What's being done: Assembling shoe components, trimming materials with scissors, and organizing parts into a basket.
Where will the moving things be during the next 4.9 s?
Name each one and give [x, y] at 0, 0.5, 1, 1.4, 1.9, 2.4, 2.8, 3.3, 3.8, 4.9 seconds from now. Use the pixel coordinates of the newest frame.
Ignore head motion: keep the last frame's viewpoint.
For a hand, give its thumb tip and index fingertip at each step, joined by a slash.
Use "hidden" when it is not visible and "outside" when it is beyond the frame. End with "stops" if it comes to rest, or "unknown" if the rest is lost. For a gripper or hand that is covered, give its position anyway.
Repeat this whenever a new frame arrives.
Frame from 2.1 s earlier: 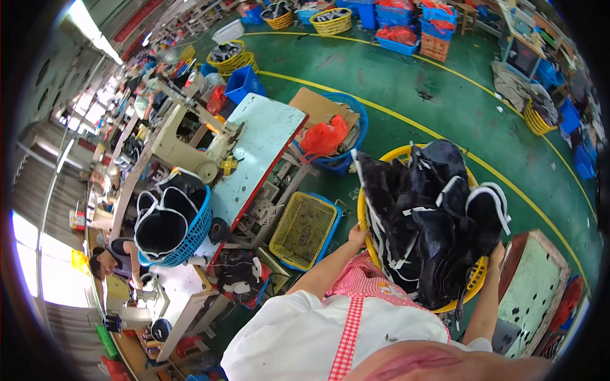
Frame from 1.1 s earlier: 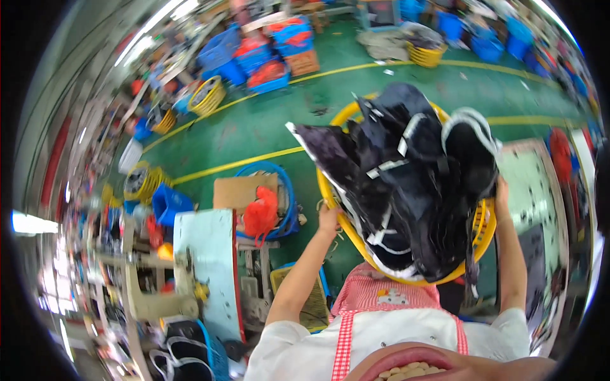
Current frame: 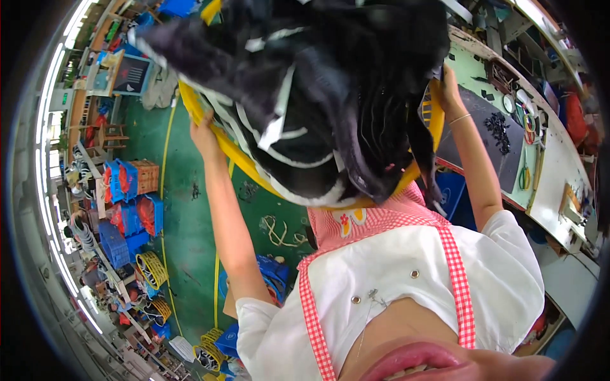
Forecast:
yellow plastic basket: [310, 95] [312, 78] [313, 69] stops
stack of black white-edged shoe uppers: [381, 86] [381, 86] [363, 76] [368, 77] [401, 56] [523, 95] [453, 50] [444, 40] stops
bundle of black furry shoe linings: [238, 62] [238, 62] [238, 62] [238, 62] [238, 62] [238, 62] [238, 62] [301, 41] [307, 24] [317, 55]
left hand: [209, 114]/[209, 111] [206, 70]/[206, 70] [288, 45]/[285, 33] [369, 76]/[342, 45] [425, 94]/[398, 20] [565, 140]/[569, 60] [458, 62]/[436, 40] [272, 25]/[268, 15] [326, 55]/[286, 44] [309, 38]/[269, 35]
right hand: [436, 63]/[425, 65] [454, 93]/[446, 88] [423, 60]/[409, 56] [407, 62]/[391, 61] [409, 72]/[393, 70] [500, 131]/[495, 131] [451, 67]/[461, 63] [417, 10]/outside [388, 6]/outside [372, 39]/[378, 16]

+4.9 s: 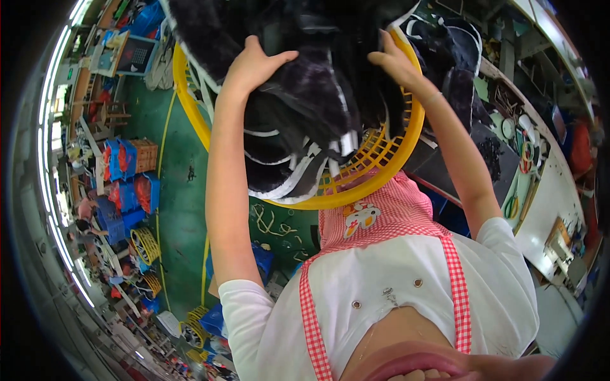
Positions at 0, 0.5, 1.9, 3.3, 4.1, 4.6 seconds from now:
bundle of black furry shoe linings: [310, 62] [341, 71] [442, 94] [464, 107] stops
stack of dark white-trimmed fur linings: [267, 148] [267, 148] [267, 148] [251, 111] [274, 109] [289, 102]
left hand: [294, 54]/[256, 44] [295, 42]/[279, 39] [434, 101]/[418, 90] [212, 141]/[192, 132] [257, 123]/[223, 107] [203, 123]/[220, 119]
right hand: [368, 55]/[380, 27] [387, 20]/[374, 27] [450, 96]/[482, 93] [295, 84]/[296, 68] [269, 78]/[271, 60] [258, 97]/[290, 90]

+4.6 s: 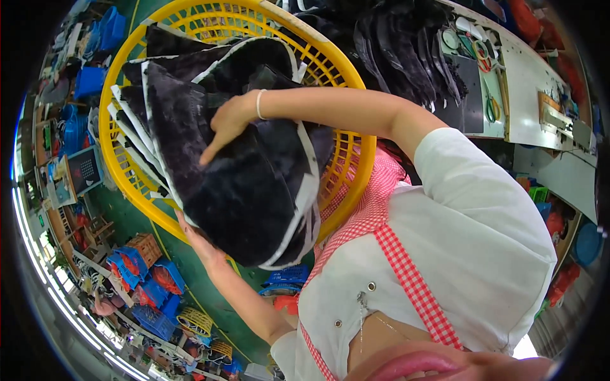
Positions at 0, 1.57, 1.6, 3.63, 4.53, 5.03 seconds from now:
stack of dark white-trimmed fur linings: [234, 157] [281, 156] [282, 156] [502, 43] outside outside
single black white-edged fur lining: hidden hidden hidden hidden [255, 95] [271, 84]
left hand: [176, 221]/[188, 204] [302, 197]/[257, 184] [301, 198]/[258, 184] outside [164, 155]/[158, 151] [220, 139]/[213, 135]
right hand: [204, 172]/[227, 140] [239, 135]/[223, 169] [242, 129]/[226, 164] outside [490, 46]/[487, 48] [277, 99]/[263, 68]

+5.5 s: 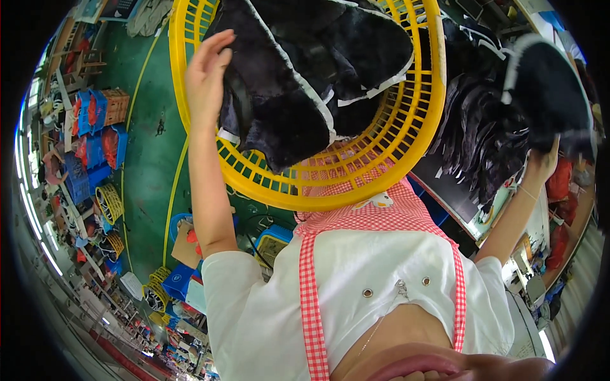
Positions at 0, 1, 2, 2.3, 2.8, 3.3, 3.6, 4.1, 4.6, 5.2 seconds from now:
yellow plastic basket: [307, 81] [291, 99] [289, 71] [289, 71] [289, 71] [289, 71] [289, 71] [289, 71] [289, 71] [256, 113]
single black white-edged fur lining: [545, 95] [528, 151] stops
bunch of dark purple fur linings: [300, 76] [300, 76] [308, 69] [315, 70] [314, 64] [310, 61] [302, 58] [305, 56] [304, 57] [261, 94]
left hand: [227, 52]/[228, 36] [170, 80]/[175, 60] [247, 19]/[237, 14] [269, 34]/[253, 48] [252, 35]/[246, 45] [246, 49]/[248, 49] [242, 55]/[245, 55] [250, 57]/[249, 56] [218, 11]/outside [141, 124]/[144, 100]
right hand: [553, 132]/[550, 123] [397, 131]/[401, 117] [373, 40]/[379, 43] [377, 31]/[381, 44] [362, 33]/[378, 35] [360, 37]/[352, 46] [355, 31]/[346, 39] [354, 33]/[347, 43] [355, 33]/[347, 45] [291, 67]/[304, 49]

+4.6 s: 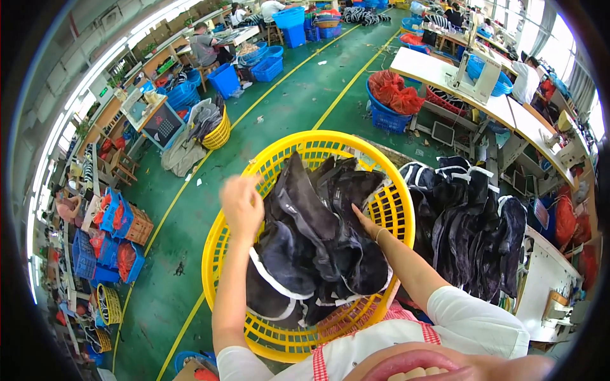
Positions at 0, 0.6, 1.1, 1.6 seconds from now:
yellow plastic basket: [308, 246] [284, 276] [250, 349] [253, 367]
bunch of dark purple fur linings: [316, 231] [287, 258] [250, 334] [280, 296]
left hand: [257, 189]/[256, 178] [186, 261]/[191, 243] [163, 353]/[162, 345] [171, 360]/[169, 348]
right hand: [354, 205]/[349, 216] [312, 240]/[318, 224] [260, 319]/[257, 299] [293, 272]/[288, 254]

